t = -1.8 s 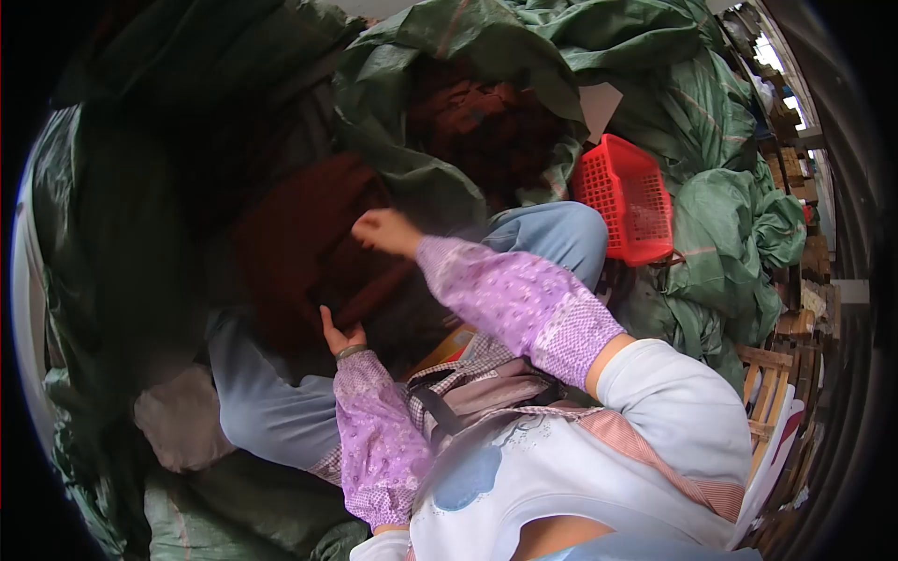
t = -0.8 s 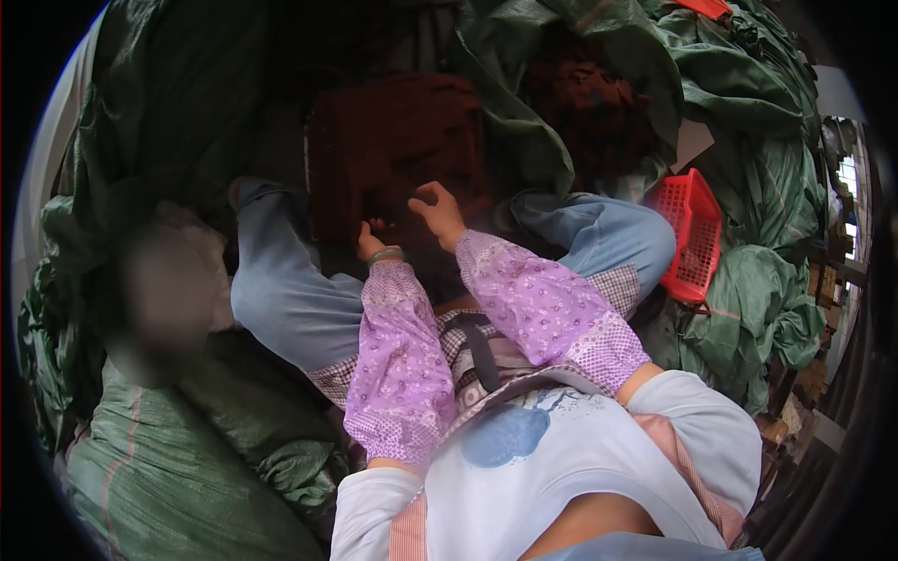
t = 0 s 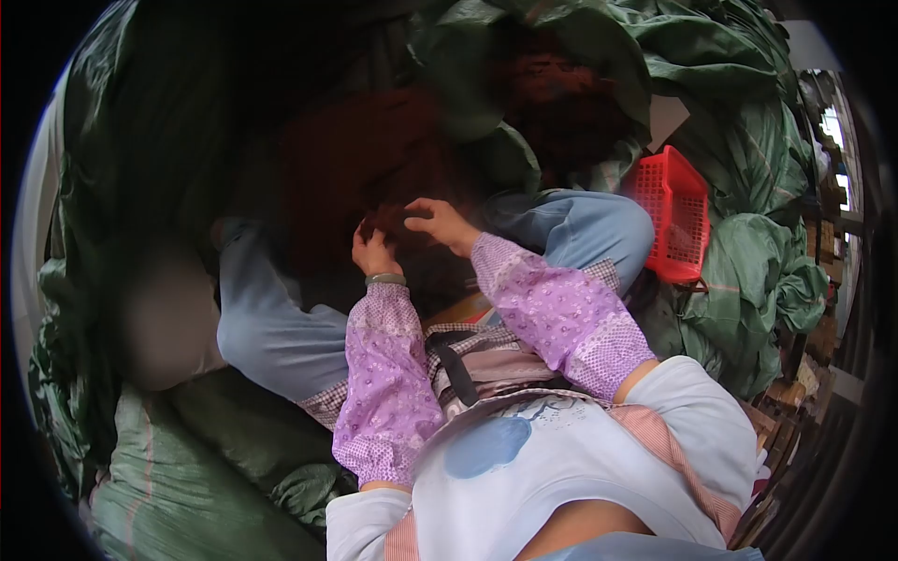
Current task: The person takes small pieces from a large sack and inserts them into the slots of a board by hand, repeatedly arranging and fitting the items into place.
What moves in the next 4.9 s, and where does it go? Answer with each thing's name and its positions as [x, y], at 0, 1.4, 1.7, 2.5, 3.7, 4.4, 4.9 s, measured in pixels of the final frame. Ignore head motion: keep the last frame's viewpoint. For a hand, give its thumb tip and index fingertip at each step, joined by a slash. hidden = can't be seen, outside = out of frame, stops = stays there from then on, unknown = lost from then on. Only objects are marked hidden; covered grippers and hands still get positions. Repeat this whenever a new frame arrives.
open green woven sack: [533, 95] [569, 86] [564, 96] [611, 79] [593, 97] [541, 89] [541, 89]
left hand: [378, 222]/[366, 216] [504, 133]/[487, 150] [496, 134]/[492, 136] [591, 42]/[601, 48] [516, 172]/[496, 168] [341, 231]/[321, 221] [339, 218]/[315, 217]
right hand: [406, 224]/[403, 214] [527, 178]/[519, 175] [570, 175]/[565, 169] [694, 131]/[691, 126] [710, 188]/[721, 193] [416, 139]/[426, 125] [406, 173]/[428, 161]

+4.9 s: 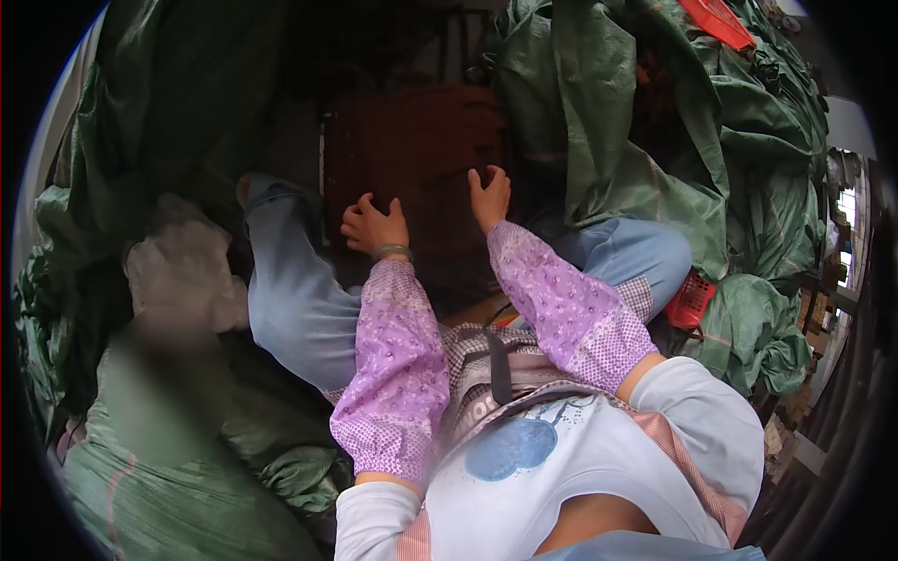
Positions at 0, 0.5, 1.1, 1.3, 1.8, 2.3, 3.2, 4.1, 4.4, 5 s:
small stack of red-brown fabric pieces: [484, 175] [464, 186] [483, 186] [485, 175] [486, 184] [452, 198] [448, 198] [439, 201] [433, 200] [422, 211]
left hand: [393, 205]/[367, 197] [402, 211]/[376, 205] [398, 203]/[383, 187] [426, 233]/[422, 208] [436, 216]/[436, 196] [420, 215]/[430, 190] [449, 200]/[436, 188] [394, 191]/[360, 187] [406, 187]/[370, 191] [402, 184]/[383, 194]
right hand: [470, 174]/[492, 167] [450, 191]/[477, 180] [466, 187]/[487, 178] [467, 182]/[489, 162] [470, 194]/[486, 179] [441, 212]/[461, 188] [457, 220]/[459, 187] [433, 190]/[436, 193] [425, 191]/[443, 183] [421, 214]/[429, 200]

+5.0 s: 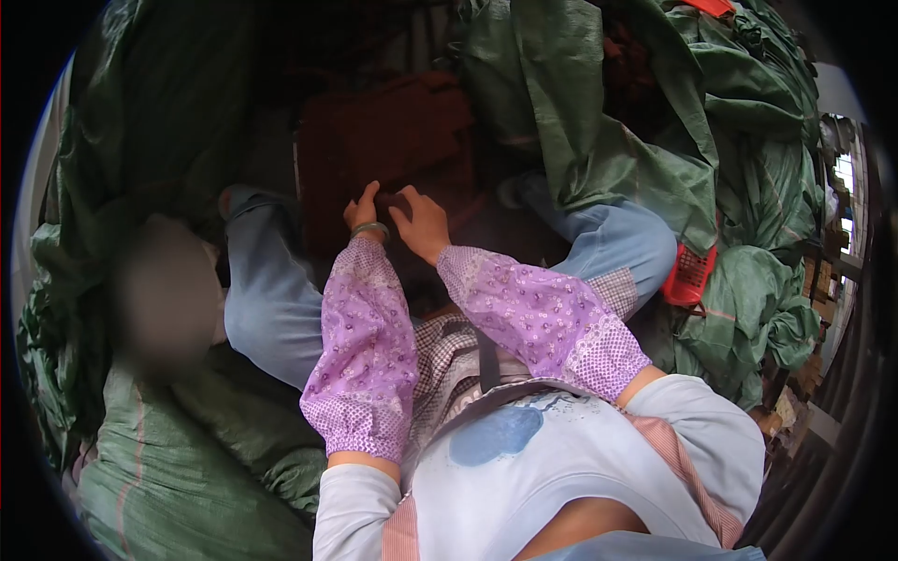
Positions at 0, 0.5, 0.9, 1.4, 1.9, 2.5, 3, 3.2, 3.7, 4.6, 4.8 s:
small stack of red-brown fabric pieces: [394, 206] [398, 200] [403, 192] [536, 131] hidden hidden hidden hidden hidden hidden hidden
small stack of red-brown fabric pieces: hidden hidden hidden hidden [456, 116] [449, 130] [489, 126] [479, 126] [453, 107] [456, 154] [580, 100]
left hand: [375, 181]/[360, 194] [369, 197]/[372, 200] [380, 202]/[367, 198] [373, 202]/[350, 199] [404, 171]/[374, 176] [434, 173]/[420, 135] [439, 185]/[427, 142] [437, 191]/[428, 143] unknown
right hand: [393, 209]/[401, 194] [400, 173]/[393, 177] [392, 182]/[412, 175] [548, 123]/[543, 117] [455, 105]/[466, 99] [438, 137]/[451, 131] [475, 120]/[478, 122] [466, 120]/[467, 120] [441, 110]/[457, 101] [461, 168]/[453, 162] [588, 95]/[577, 82]

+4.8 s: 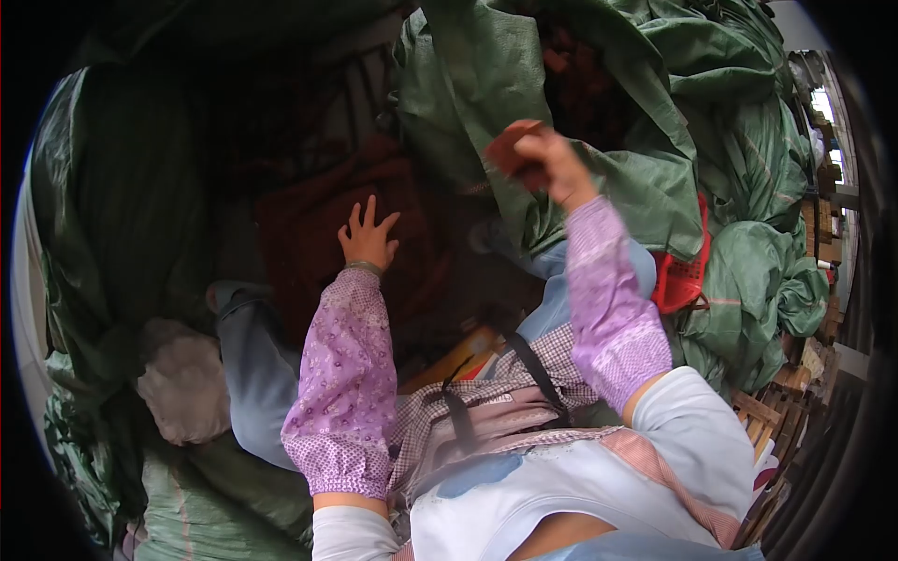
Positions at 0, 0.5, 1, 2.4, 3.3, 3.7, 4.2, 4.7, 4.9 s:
small stack of red-brown fabric pieces: [379, 150] [390, 145] [386, 154] [421, 144] [465, 165] [452, 171] hidden hidden hidden
left hand: [388, 236]/[394, 217] [384, 166]/[382, 133] [388, 168]/[379, 140] [360, 171]/[352, 155] [364, 185]/[350, 177] [450, 172]/[445, 153] [582, 108]/[532, 62] [353, 272]/[294, 245] [356, 276]/[295, 247]
right hand: [524, 145]/[511, 128] [396, 157]/[388, 123] [398, 165]/[381, 134] [417, 147]/[423, 134] [466, 155]/[466, 150] [465, 176]/[469, 157] [655, 104]/[645, 115] [378, 132]/[374, 131] [346, 137]/[345, 135]

